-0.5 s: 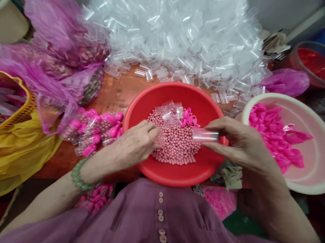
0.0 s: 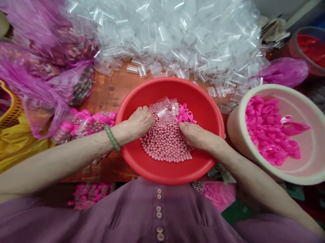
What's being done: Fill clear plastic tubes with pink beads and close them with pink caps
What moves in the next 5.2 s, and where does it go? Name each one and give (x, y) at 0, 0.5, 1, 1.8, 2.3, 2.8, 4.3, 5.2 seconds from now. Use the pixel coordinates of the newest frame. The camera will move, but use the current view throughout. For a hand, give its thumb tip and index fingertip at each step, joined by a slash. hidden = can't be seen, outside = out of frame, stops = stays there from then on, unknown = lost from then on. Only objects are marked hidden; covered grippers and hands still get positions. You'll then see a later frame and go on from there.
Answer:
clear plastic tube: (160, 140) (167, 143) (173, 147) (157, 123) (154, 126) (157, 123) (149, 124) (136, 114)
left hand: (146, 120)/(147, 123) (161, 145)/(160, 149) (171, 153)/(176, 149) (158, 134)/(161, 124) (157, 134)/(163, 127) (164, 131)/(166, 128) (152, 132)/(160, 122) (147, 115)/(149, 112)
right hand: (187, 133)/(181, 135) (186, 133)/(182, 136) (182, 133)/(181, 137) (162, 155)/(152, 158) (168, 154)/(165, 159) (178, 155)/(165, 159) (173, 116)/(173, 109) (178, 120)/(177, 122)

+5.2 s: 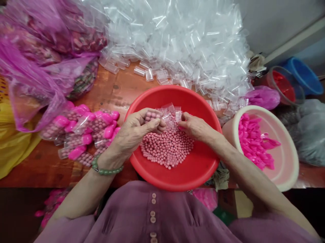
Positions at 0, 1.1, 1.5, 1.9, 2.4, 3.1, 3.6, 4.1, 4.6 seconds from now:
clear plastic tube: (153, 117) (153, 122) (151, 118) (156, 124) (163, 129) (161, 132) (164, 130) (161, 124) (159, 124)
pink cap: hidden (165, 125) (160, 129) (173, 117) (179, 118) (165, 118) (170, 117) (164, 114) (163, 114)
left hand: (165, 120)/(164, 118) (168, 128)/(164, 121) (161, 123)/(162, 118) (158, 118)/(165, 116) (171, 135)/(174, 131) (163, 147)/(170, 137) (162, 137)/(174, 134) (171, 128)/(170, 130) (167, 123)/(166, 131)
right hand: (180, 127)/(179, 128) (165, 130)/(161, 119) (159, 139)/(156, 123) (171, 121)/(164, 116) (179, 110)/(173, 111) (168, 113)/(162, 113) (170, 118)/(164, 111) (166, 113)/(163, 107) (165, 121)/(160, 106)

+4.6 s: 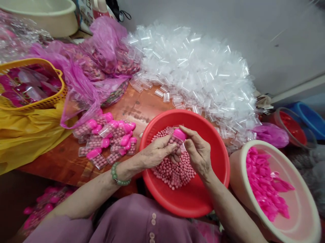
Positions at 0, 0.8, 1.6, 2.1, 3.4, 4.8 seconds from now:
clear plastic tube: (176, 142) (177, 145) (168, 152) hidden hidden hidden
clear plastic tube: hidden hidden hidden (177, 179) (176, 167) (175, 146)
pink cap: (180, 135) (180, 138) (168, 145) hidden hidden hidden
left hand: (183, 143)/(180, 150) (184, 147)/(185, 152) (168, 136)/(170, 145) unknown
right hand: (181, 141)/(178, 127) (173, 151)/(179, 131) (162, 155)/(164, 137) (193, 152)/(191, 146) (187, 165)/(180, 159) (188, 151)/(186, 140)

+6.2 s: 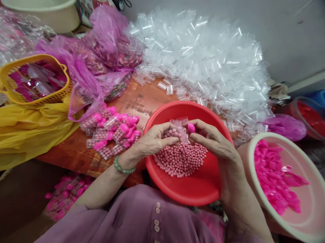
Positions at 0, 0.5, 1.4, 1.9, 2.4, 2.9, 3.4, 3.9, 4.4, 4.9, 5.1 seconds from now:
clear plastic tube: (174, 134) (179, 135) (169, 127) (179, 133) (173, 133) (173, 134) (173, 135) (175, 136) (173, 137) stops
pink cap: (191, 128) (190, 127) (180, 127) (189, 121) (180, 126) (177, 126) (177, 128) (180, 128) (177, 131) (175, 129) (174, 129)
left hand: (182, 141)/(179, 136) (186, 138)/(182, 136) (178, 130)/(177, 126) (186, 138)/(186, 133) (182, 136)/(183, 135) (181, 136)/(183, 135) (182, 139)/(180, 139) (181, 140)/(186, 137) (180, 139)/(181, 141) (183, 134)/(180, 137) (184, 136)/(179, 140)
right hand: (187, 136)/(186, 131) (199, 117)/(199, 109) (182, 131)/(175, 117) (187, 122)/(189, 116) (182, 128)/(180, 125) (168, 144)/(174, 119) (170, 144)/(172, 121) (178, 130)/(177, 124) (179, 134)/(178, 129) (167, 145)/(172, 118) (166, 146)/(171, 120)

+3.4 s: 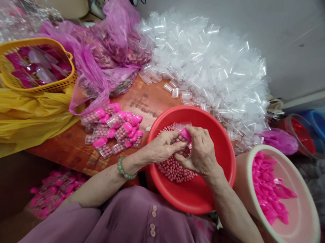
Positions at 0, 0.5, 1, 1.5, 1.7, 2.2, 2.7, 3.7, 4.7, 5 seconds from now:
pink cap: (186, 134) (189, 135) (186, 137) (184, 134) (184, 135) (185, 131) (184, 135) (181, 131) (180, 126) (185, 135)
left hand: (191, 146)/(188, 146) (189, 146)/(193, 144) (187, 145)/(188, 147) (192, 141)/(187, 144) (195, 143)/(187, 146) (191, 137)/(193, 139) (198, 160)/(192, 127) (196, 138)/(189, 140) (191, 138)/(188, 135) (191, 146)/(191, 137)
right hand: (176, 149)/(183, 126) (187, 136)/(186, 129) (187, 140)/(186, 135) (173, 149)/(182, 123) (172, 150)/(182, 126) (172, 149)/(185, 121) (179, 149)/(183, 130) (173, 147)/(180, 123) (189, 153)/(180, 120) (208, 123)/(178, 123)

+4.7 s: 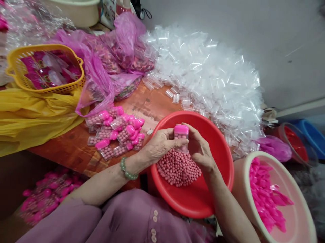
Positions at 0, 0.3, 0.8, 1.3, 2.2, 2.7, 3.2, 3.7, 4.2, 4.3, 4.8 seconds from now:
clear plastic tube: (181, 140) (182, 141) hidden hidden (129, 117) (144, 113) stops
pink cap: (181, 130) (186, 138) (185, 158) (182, 161) (133, 113) (148, 112) stops
clear plastic tube: hidden hidden hidden hidden (185, 142) (177, 144) (188, 150) hidden hidden hidden (184, 152)
left hand: (192, 141)/(188, 138) (192, 148)/(191, 140) (180, 158)/(183, 157) (177, 160)/(179, 158) (141, 120)/(133, 106) (177, 147)/(178, 140) (182, 149)/(182, 151) (177, 132)/(177, 136) (179, 134)/(179, 137) (179, 133)/(178, 137) (186, 161)/(192, 141)
right hand: (190, 155)/(182, 124) (207, 127)/(179, 127) (189, 135)/(167, 146) (176, 139)/(165, 146) (191, 145)/(190, 141) (178, 149)/(182, 149) (185, 157)/(180, 143) (178, 148)/(174, 149) (167, 168)/(155, 165) (165, 170)/(156, 163) (184, 162)/(179, 152)

